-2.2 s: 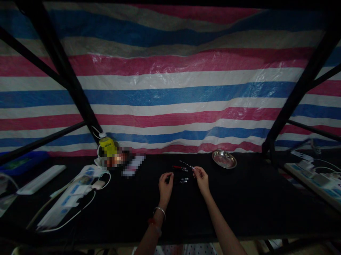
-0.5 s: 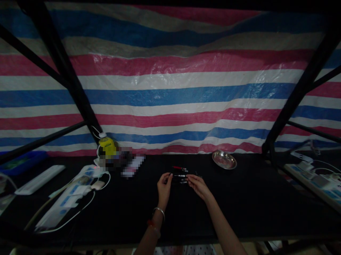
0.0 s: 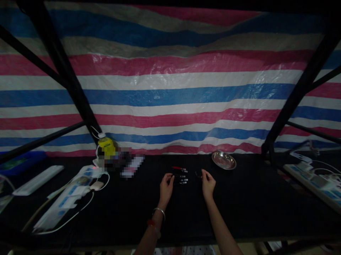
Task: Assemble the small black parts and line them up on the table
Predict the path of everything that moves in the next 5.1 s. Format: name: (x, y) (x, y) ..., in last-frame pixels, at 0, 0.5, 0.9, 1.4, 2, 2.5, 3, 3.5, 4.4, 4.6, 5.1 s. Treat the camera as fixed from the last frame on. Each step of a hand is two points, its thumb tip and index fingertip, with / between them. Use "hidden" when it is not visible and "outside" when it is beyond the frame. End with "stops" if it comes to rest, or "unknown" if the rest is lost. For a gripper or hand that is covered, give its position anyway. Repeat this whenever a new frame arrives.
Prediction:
black pen: (181, 171) (181, 171) (181, 171) (181, 171) (183, 171) (191, 169) (190, 169) (179, 173) (177, 174) (171, 171) (177, 173)
clear pen cap with black clip: hidden hidden hidden hidden hidden hidden hidden (184, 176) (184, 174) (194, 170) (197, 171)
left hand: (174, 176)/(173, 176) (174, 177)/(174, 177) (172, 177)/(174, 176) (179, 179)/(178, 174) (176, 179)/(179, 176) (174, 177)/(174, 173) (173, 175)/(173, 172) (173, 174)/(170, 170) (169, 175)/(168, 174) (166, 174)/(165, 173) (174, 174)/(172, 172)
right hand: (203, 171)/(202, 170) (198, 175)/(196, 174) (197, 175)/(195, 172) (193, 175)/(190, 171) (189, 174)/(187, 172) (193, 170)/(193, 169) (192, 172)/(191, 171) (185, 178)/(184, 177) (187, 178)/(185, 174) (196, 172)/(195, 168) (201, 175)/(197, 168)

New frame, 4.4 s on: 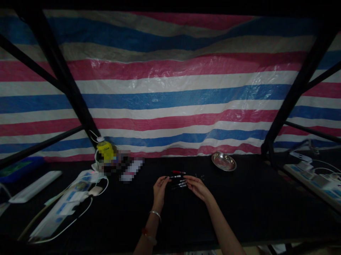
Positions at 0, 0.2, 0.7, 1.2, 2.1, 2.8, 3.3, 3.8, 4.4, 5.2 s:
clear pen cap with black clip: (184, 177) (194, 173) (197, 173) (197, 173) (196, 175) (196, 175) (196, 175) (196, 175) (196, 175) hidden
right hand: (187, 181)/(185, 177) (196, 174)/(195, 171) (201, 177)/(197, 170) (200, 177)/(196, 171) (201, 181)/(199, 178) (199, 183)/(198, 180) (201, 182)/(200, 179) (211, 188)/(209, 184) (206, 185)/(204, 181) (191, 174)/(189, 172)

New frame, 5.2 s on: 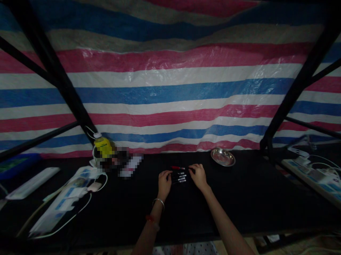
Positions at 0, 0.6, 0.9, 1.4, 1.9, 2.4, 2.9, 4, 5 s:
red pen: (179, 168) (182, 159) (184, 162) (175, 169) (173, 173) (173, 169) (175, 170) stops
clear pen cap with red clip: (186, 169) (185, 165) (186, 168) (181, 173) (181, 174) (184, 167) (197, 167) (202, 168) hidden
left hand: (169, 175)/(173, 172) (167, 171)/(167, 168) (169, 170)/(167, 168) (175, 175)/(166, 164) (174, 175)/(172, 170) (171, 172)/(173, 170) (173, 171)/(174, 171) (173, 172)/(174, 171) (183, 187)/(177, 171)
right hand: (190, 169)/(188, 167) (185, 164)/(184, 163) (187, 169)/(185, 168) (183, 173)/(182, 175) (182, 173)/(181, 176) (187, 170)/(185, 167) (198, 167)/(197, 166) (202, 171)/(202, 166) (202, 172)/(201, 171)

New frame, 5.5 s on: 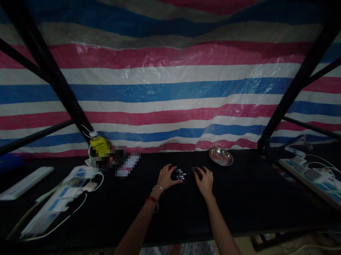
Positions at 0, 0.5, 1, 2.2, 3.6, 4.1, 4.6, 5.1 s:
left hand: (181, 182)/(177, 167) (170, 164)/(169, 159) (165, 163)/(170, 159) (165, 161)/(169, 158) (166, 162)/(169, 160) (165, 164)/(168, 163) (165, 173)/(168, 173) (193, 178)/(196, 176)
right hand: (196, 172)/(197, 168) (186, 166)/(185, 160) (188, 164)/(186, 159) (187, 162)/(185, 158) (193, 168)/(189, 163) (205, 171)/(205, 167) (203, 180)/(201, 175) (205, 177)/(204, 176)

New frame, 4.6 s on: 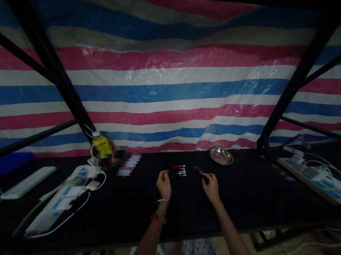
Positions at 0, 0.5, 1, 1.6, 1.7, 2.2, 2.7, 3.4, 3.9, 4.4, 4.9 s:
clear pen cap with black clip: hidden hidden hidden hidden hidden (194, 178) (191, 180) (188, 177) (185, 179) stops
left hand: (167, 172)/(169, 172) (194, 177)/(197, 175) (194, 178)/(199, 170) (195, 177)/(198, 174) (193, 178)/(198, 175) (192, 183)/(198, 181) (190, 181)/(189, 180) (186, 179)/(184, 175) (185, 179)/(183, 176) (179, 176)/(179, 173) (171, 179)/(168, 175)
right hand: (204, 179)/(202, 174) (206, 176)/(205, 175) (207, 175)/(206, 175) (201, 174)/(199, 174) (200, 173)/(198, 174) (202, 170)/(200, 169) (194, 173)/(193, 174) (189, 177)/(189, 179) (185, 181)/(183, 179) (187, 178)/(187, 178) (186, 176)/(186, 178)

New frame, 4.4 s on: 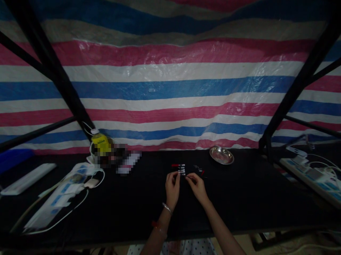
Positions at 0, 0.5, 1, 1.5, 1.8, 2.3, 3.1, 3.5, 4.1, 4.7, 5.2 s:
clear pen cap with black clip: (185, 177) (184, 176) (183, 177) (183, 178) (184, 177) (185, 172) (185, 169) (184, 172) (183, 178) stops
left hand: (178, 175)/(178, 173) (170, 178)/(168, 174) (167, 174)/(165, 174) (169, 174)/(167, 174) (166, 174)/(164, 174) (173, 174)/(170, 173) (174, 174)/(172, 173) (171, 174)/(170, 173) (171, 176)/(171, 175) (171, 176)/(172, 176) (167, 175)/(168, 174)
right hand: (187, 178)/(186, 178) (185, 176)/(185, 177) (185, 177)/(185, 178) (184, 178)/(183, 178) (185, 178)/(184, 177) (187, 173)/(186, 168) (185, 170)/(186, 167) (186, 173)/(186, 170) (184, 178)/(184, 177) (184, 178)/(184, 177) (202, 173)/(200, 170)

